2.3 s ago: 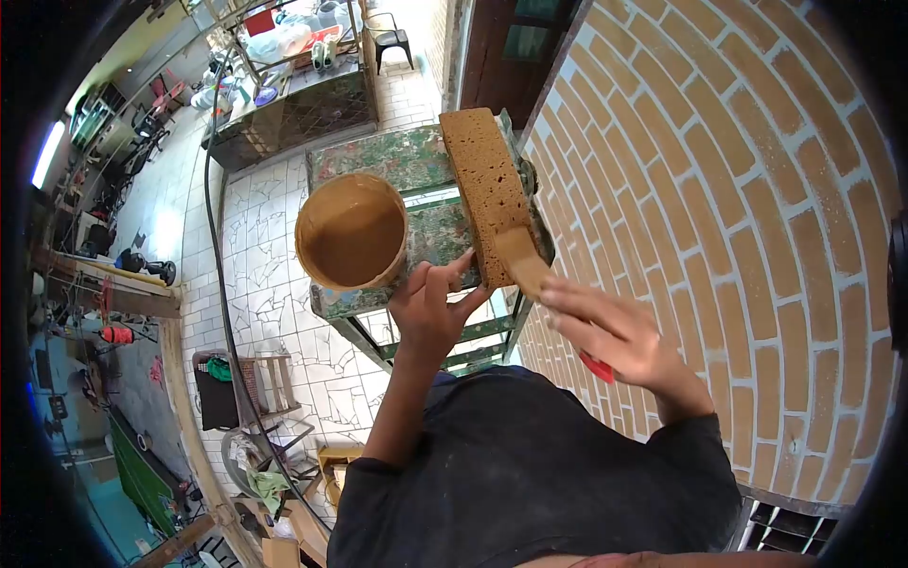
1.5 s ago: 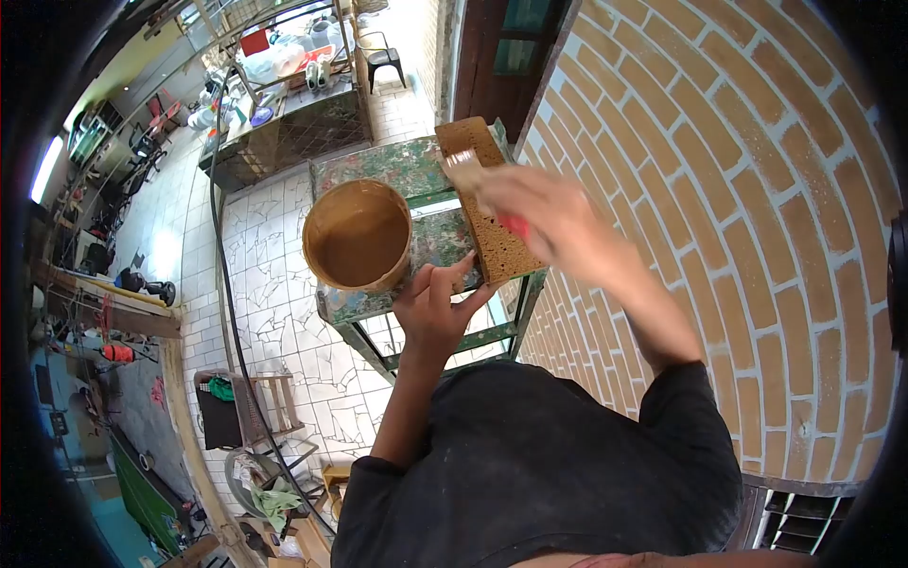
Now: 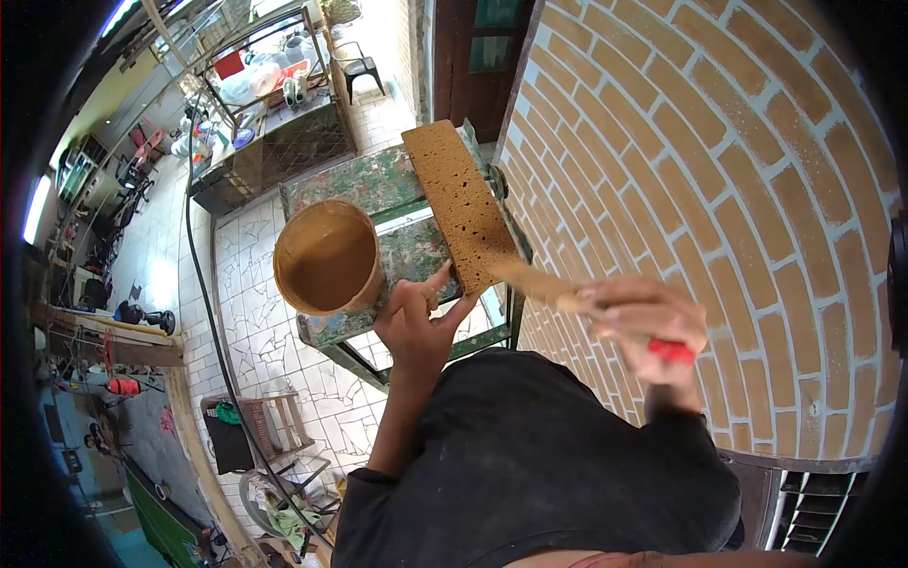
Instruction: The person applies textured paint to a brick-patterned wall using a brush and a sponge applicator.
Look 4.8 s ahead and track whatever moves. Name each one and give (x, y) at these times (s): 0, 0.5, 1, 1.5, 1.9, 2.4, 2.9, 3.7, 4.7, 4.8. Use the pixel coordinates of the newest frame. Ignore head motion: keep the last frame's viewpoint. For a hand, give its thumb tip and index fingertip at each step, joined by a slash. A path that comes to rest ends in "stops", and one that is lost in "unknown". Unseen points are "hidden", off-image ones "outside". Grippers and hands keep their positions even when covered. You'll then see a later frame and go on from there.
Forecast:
paintbrush with red-tipped wooden handle: (570, 300) (425, 158) (550, 286) (492, 198) (509, 113) (491, 226) (498, 127) (539, 219) stops
left hand: (470, 290)/(441, 270) (473, 292)/(442, 274) (467, 294)/(440, 267) (472, 293)/(438, 266) (471, 291)/(438, 265) (472, 289)/(430, 298) (480, 295)/(432, 302) (506, 285)/(450, 290) (486, 292)/(428, 289) (483, 293)/(428, 291)
right hand: (594, 340)/(591, 318) (442, 169)/(418, 157) (582, 315)/(579, 302) (495, 165)/(495, 149) (520, 87)/(524, 72) (511, 247)/(504, 233) (503, 139)/(503, 118) (541, 233)/(542, 211) (536, 228)/(540, 202) (535, 227)/(539, 201)

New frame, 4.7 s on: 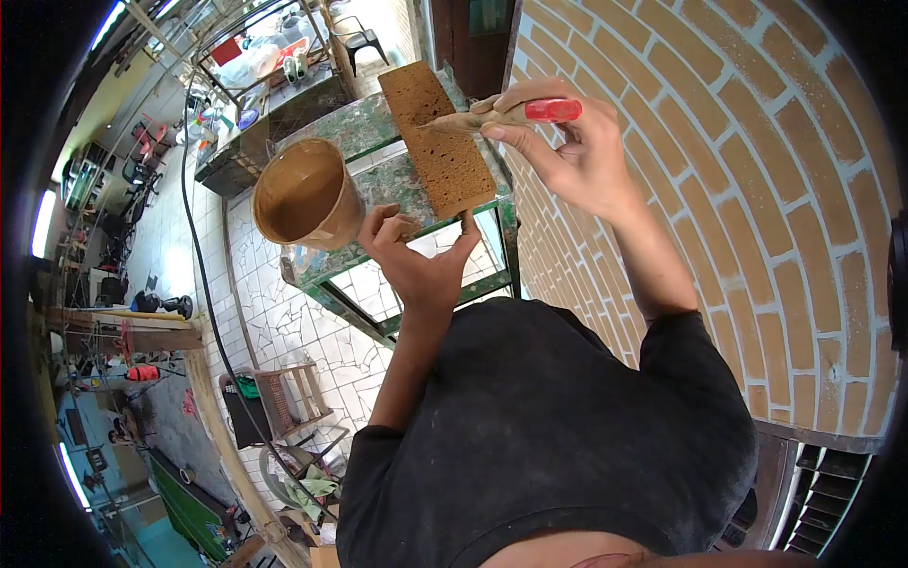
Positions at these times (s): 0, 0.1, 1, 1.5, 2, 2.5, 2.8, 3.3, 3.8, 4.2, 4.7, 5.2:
paintbrush with red-tipped wooden handle: (494, 119) (493, 120) (482, 109) (484, 105) (483, 96) (485, 93) (459, 49) (270, 152) (284, 137) (334, 109) stops
left hand: (468, 223)/(403, 218) (464, 223)/(402, 219) (342, 250)/(276, 304) (317, 241)/(259, 260) (318, 243)/(261, 258) (327, 256)/(272, 276) (419, 258)/(366, 280) (449, 253)/(409, 247) (449, 250)/(399, 243) (450, 251)/(400, 243) unknown
right hand: (495, 133)/(496, 107) (495, 133)/(496, 106) (492, 122)/(490, 99) (499, 113)/(506, 84) (504, 103)/(520, 71) (505, 94)/(524, 56) (494, 35)/(501, 3) (273, 158)/(266, 125) (281, 139)/(282, 107) (340, 59)/(342, 74) (341, 67)/(344, 83) (340, 75)/(344, 66)

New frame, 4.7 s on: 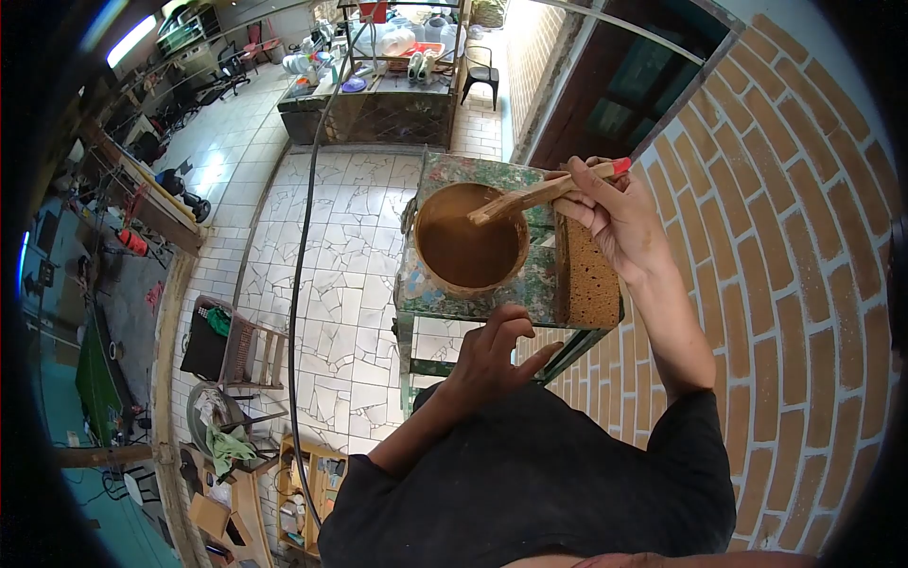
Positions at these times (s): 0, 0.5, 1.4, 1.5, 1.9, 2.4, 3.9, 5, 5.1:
paintbrush with red-tipped wooden handle: (546, 192) (551, 192) (553, 207) (552, 202) (557, 190) (655, 154) (607, 188) (630, 354) (654, 367)
right hand: (583, 163)/(568, 172) (587, 175)/(584, 163) (563, 213)/(589, 178) (562, 209)/(588, 171) (586, 173)/(589, 165) (688, 153)/(680, 145) (612, 205)/(607, 189) (637, 392)/(642, 368) (661, 412)/(664, 388)

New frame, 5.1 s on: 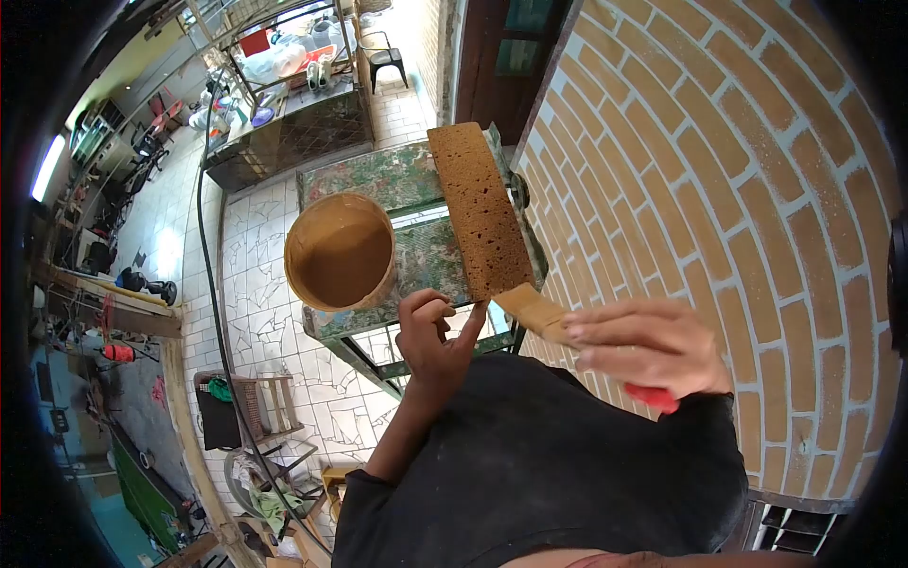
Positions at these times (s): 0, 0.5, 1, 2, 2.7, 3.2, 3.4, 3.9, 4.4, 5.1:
paintbrush with red-tipped wooden handle: (567, 332) (473, 214) (562, 258) (583, 221) (569, 326) (460, 167) (485, 260) (546, 190) (525, 270) (553, 128)
right hand: (595, 382)/(585, 356) (490, 247)/(478, 230) (583, 305)/(581, 288) (595, 246)/(587, 232) (588, 368)/(579, 345) (486, 191)/(474, 176) (508, 297)/(498, 283) (565, 217)/(555, 204) (544, 306)/(539, 291) (554, 124)/(572, 143)

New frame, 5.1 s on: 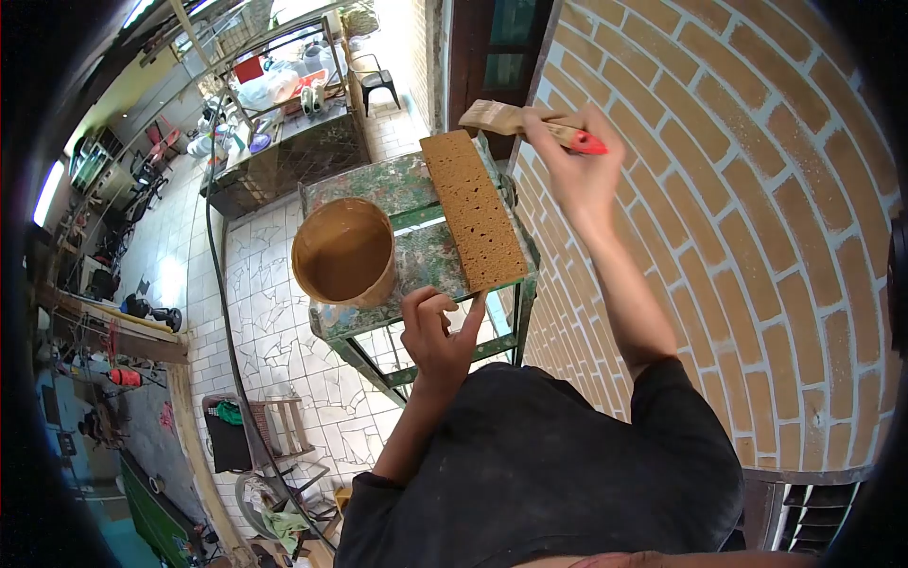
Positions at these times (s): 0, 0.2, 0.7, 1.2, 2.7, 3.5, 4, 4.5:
paintbrush with red-tipped wooden handle: (532, 125) (501, 138) (554, 281) (492, 143) (538, 285) (456, 192) (551, 298) (499, 202)
right hand: (533, 121)/(551, 137) (495, 130)/(523, 143) (551, 282)/(571, 285) (486, 142)/(516, 154) (536, 290)/(577, 309) (449, 213)/(482, 208) (553, 302)/(593, 328) (494, 206)/(528, 217)

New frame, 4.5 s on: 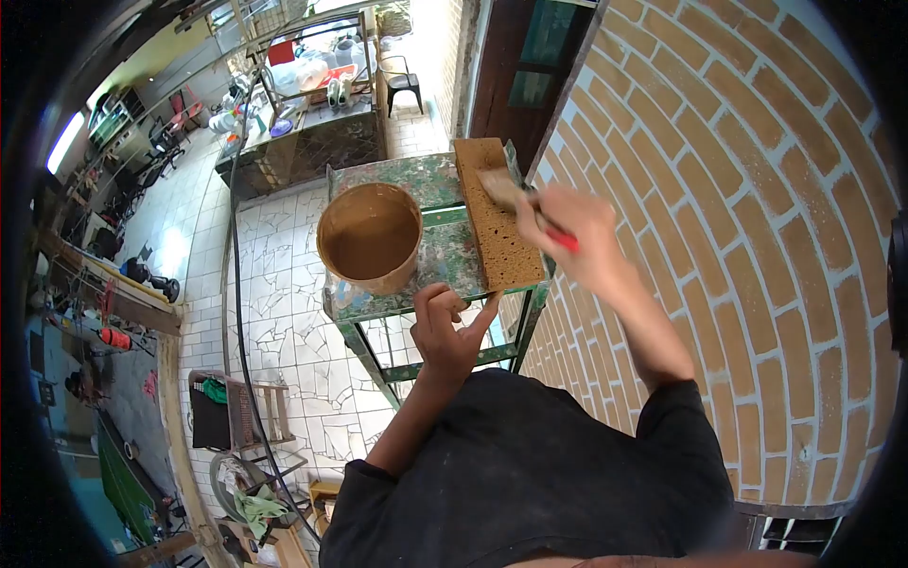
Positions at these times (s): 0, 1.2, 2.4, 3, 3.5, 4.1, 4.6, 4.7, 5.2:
paintbrush with red-tipped wooden handle: (525, 207) (515, 269) (353, 239) (356, 245) (356, 245) (356, 245) hidden hidden hidden
rectangular brown sponge: (497, 214) (497, 214) (497, 214) (497, 214) (497, 214) (497, 214) (504, 222) (503, 222) (524, 210)
left hand: (494, 298)/(461, 300) (496, 300)/(464, 301) (500, 327)/(467, 311) (508, 340)/(474, 341) (466, 333)/(441, 334) (481, 323)/(457, 321) (431, 296)/(419, 293) (448, 307)/(432, 300) (481, 273)/(464, 259)
right hand: (522, 208)/(553, 223) (516, 296)/(537, 292) (351, 337)/(341, 286) (542, 295)/(590, 250) (483, 304)/(549, 264) (488, 292)/(537, 272) (491, 300)/(538, 267) (494, 302)/(545, 262) (500, 288)/(550, 245)

